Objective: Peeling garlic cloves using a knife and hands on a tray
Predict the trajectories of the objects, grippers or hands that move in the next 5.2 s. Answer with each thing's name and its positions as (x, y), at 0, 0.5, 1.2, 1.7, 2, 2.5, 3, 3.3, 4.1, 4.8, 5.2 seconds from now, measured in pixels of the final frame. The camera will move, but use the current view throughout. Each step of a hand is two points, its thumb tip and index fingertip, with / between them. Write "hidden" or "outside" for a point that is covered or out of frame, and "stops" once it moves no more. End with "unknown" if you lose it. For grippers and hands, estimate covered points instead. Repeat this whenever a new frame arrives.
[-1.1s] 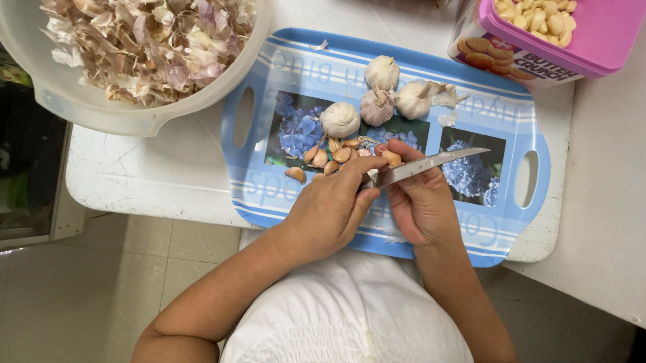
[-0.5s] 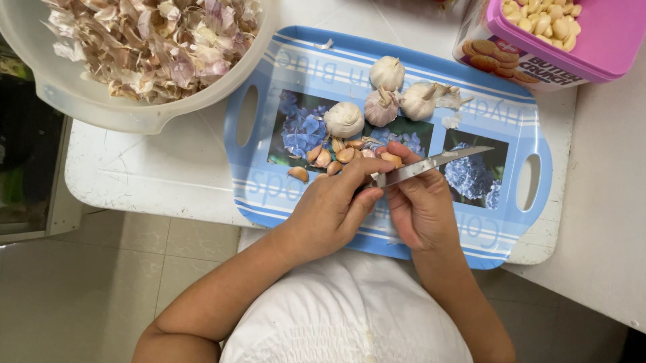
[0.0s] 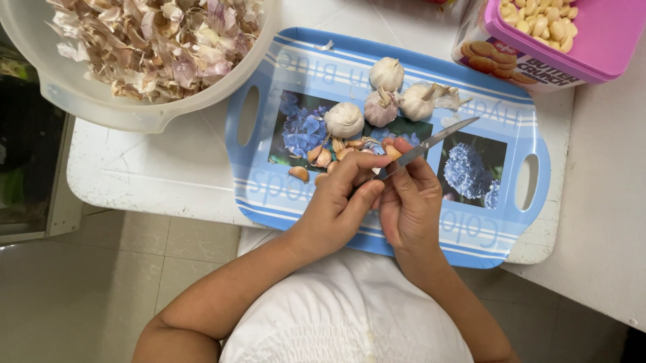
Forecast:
small knife with dark green handle: (398, 163) (405, 174) (403, 174) (348, 112) (326, 121) (375, 175) (379, 172) (374, 167) (324, 123) (373, 176) (374, 169)
garlic clove: (393, 153) (399, 156) (391, 157) (384, 168) (378, 161) (380, 159) (380, 159) (376, 157) (374, 166) (378, 155) (380, 154)
left hand: (376, 180)/(390, 159) (386, 184)/(399, 161) (380, 188)/(396, 167) (330, 134)/(342, 108) (316, 139)/(321, 117) (359, 189)/(375, 158) (358, 184)/(377, 163) (356, 178)/(377, 159) (310, 138)/(320, 111) (369, 186)/(364, 162) (370, 176)/(376, 146)
right hand: (392, 166)/(397, 141) (407, 168)/(404, 145) (402, 167)/(395, 146) (390, 176)/(389, 151) (384, 169)/(383, 146) (381, 166)/(382, 146) (381, 170)/(383, 151) (381, 171)/(383, 151) (380, 173)/(378, 151) (380, 160)/(381, 145) (382, 166)/(384, 146)

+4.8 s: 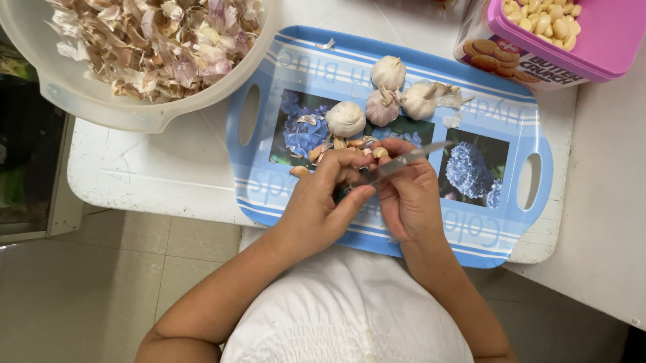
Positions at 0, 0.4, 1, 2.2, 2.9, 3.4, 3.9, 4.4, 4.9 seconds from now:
small knife with dark green handle: (376, 174) (377, 168) (383, 163) (387, 177) (386, 176) (384, 172) (375, 170) (374, 174) (397, 221)
garlic clove: (381, 153) (383, 152) hidden (393, 153) (393, 160) (393, 160) (391, 160) (393, 162) (387, 163)
left hand: (372, 185)/(367, 161) (373, 174)/(380, 144) (383, 171)/(391, 141) (380, 190)/(380, 142) (378, 185)/(392, 152) (378, 181)/(394, 157) (365, 179)/(378, 157) (365, 184)/(382, 164) (388, 228)/(409, 211)
right hand: (382, 158)/(384, 143) (385, 164)/(386, 144) (379, 163)/(390, 152) (397, 156)/(401, 141) (388, 168)/(424, 132) (391, 168)/(429, 125) (396, 162)/(402, 151) (392, 169)/(390, 154) (393, 167)/(388, 160)

